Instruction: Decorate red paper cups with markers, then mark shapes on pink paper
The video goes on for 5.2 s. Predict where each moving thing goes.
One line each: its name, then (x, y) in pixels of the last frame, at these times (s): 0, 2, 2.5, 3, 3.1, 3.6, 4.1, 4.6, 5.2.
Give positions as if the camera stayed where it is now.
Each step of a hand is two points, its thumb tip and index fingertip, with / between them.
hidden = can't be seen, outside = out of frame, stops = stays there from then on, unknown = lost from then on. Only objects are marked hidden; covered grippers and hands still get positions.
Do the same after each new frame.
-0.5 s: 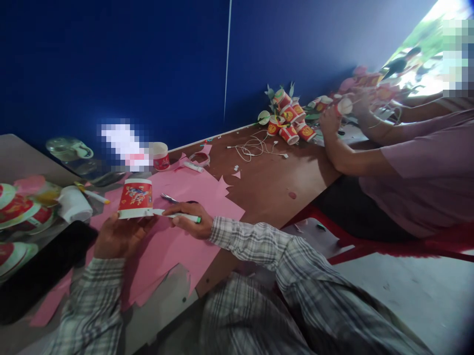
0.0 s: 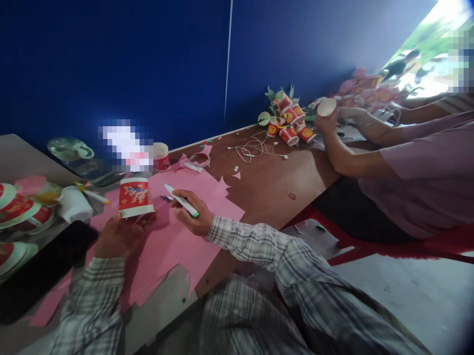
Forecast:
red paper cup: (136, 197) (161, 209) (158, 212) stops
white marker with green end: (182, 201) (180, 195) (178, 199) (177, 201) (185, 193) (187, 200) (188, 204) (188, 211) (188, 214)
left hand: (119, 211)/(137, 200) (172, 235)/(136, 200) (173, 229)/(138, 198) (169, 231)/(131, 201) (166, 226)/(132, 201) (167, 224)/(137, 198) (168, 225)/(141, 199) stops
right hand: (178, 210)/(173, 193) (176, 198)/(173, 190) (170, 216)/(172, 191) (172, 213)/(169, 194) (178, 203)/(178, 188) (183, 204)/(179, 197) (180, 205)/(179, 207) (175, 215)/(176, 216) (174, 217)/(173, 217)

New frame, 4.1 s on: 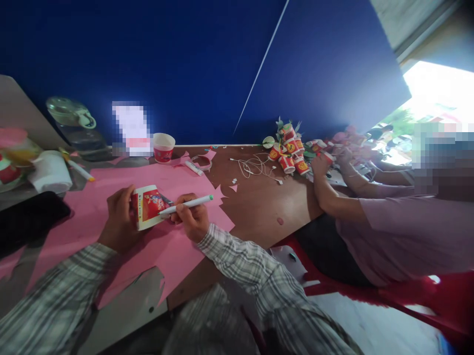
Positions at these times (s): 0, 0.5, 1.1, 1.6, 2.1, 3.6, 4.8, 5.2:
red paper cup: (150, 207) (150, 208) (150, 208) (149, 207) (148, 209) (137, 207) (110, 204) (118, 205)
white marker with green end: (187, 205) (185, 212) (183, 215) (187, 210) (158, 181) (88, 164) hidden hidden
left hand: (157, 221)/(136, 186) (160, 225)/(134, 187) (158, 224)/(134, 187) (158, 222)/(129, 187) (157, 223)/(127, 189) (153, 221)/(107, 187) (131, 217)/(71, 185) (135, 217)/(82, 185)
right hand: (179, 204)/(176, 206) (171, 213)/(170, 214) (169, 215)/(168, 215) (175, 209)/(173, 194) (152, 213)/(143, 165) (102, 170)/(92, 165) (69, 166)/(74, 165) (61, 174)/(74, 164)

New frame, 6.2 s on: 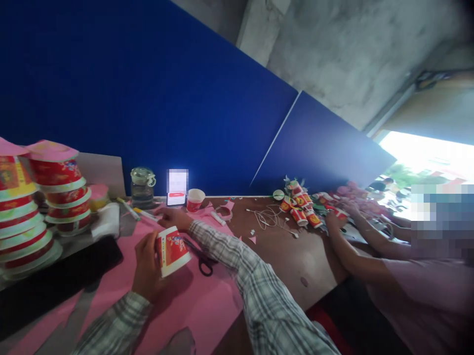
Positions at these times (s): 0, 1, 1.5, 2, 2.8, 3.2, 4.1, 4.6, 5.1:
red paper cup: (173, 250) (183, 254) (183, 254) (181, 250) (185, 252) stops
white marker with yellow end: (149, 216) (194, 230) (217, 237) (227, 235) (213, 249) (223, 256) (218, 270) stops
yellow marker cap: (138, 211) hidden hidden (199, 238) stops
left hand: (178, 264)/(154, 230) (186, 270)/(173, 231) (188, 269)/(174, 231) (188, 267)/(171, 230) (191, 269)/(175, 232) stops

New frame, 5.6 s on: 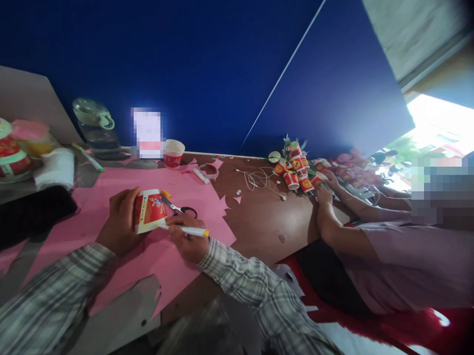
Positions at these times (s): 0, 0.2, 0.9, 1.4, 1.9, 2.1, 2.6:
right hand: (172, 226)/(166, 223) (173, 226)/(167, 223) (174, 222)/(169, 219) (175, 223)/(170, 222) (175, 222)/(170, 219) (176, 221)/(170, 221) (179, 219)/(174, 218)

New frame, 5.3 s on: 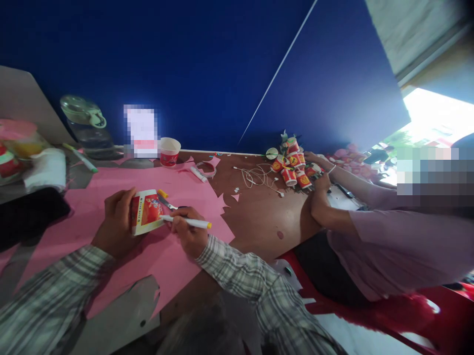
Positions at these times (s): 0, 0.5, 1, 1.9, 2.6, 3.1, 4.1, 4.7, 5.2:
white marker with yellow end: hidden (190, 220) (190, 220) (181, 219) (182, 218) (188, 230) (185, 226) stops
left hand: (156, 228)/(133, 188) (154, 225)/(131, 187) (155, 224)/(128, 185) (157, 239)/(137, 188) (162, 230)/(146, 195) unknown

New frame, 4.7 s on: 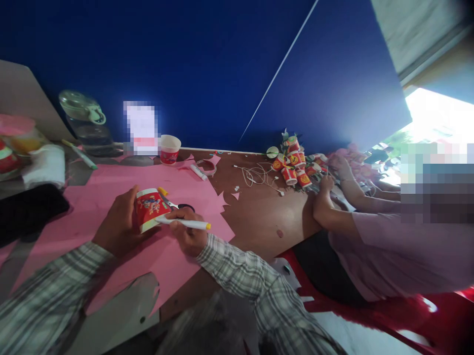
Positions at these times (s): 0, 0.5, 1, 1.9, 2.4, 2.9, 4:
white marker with yellow end: (185, 223) (185, 221) (187, 220) (190, 221) (192, 218) (192, 198) (91, 163)
right hand: (173, 222)/(167, 217) (174, 219)/(168, 216) (175, 219)/(170, 215) (178, 217)/(172, 210) (182, 214)/(178, 200) (180, 196)/(179, 185) (98, 170)/(79, 163)

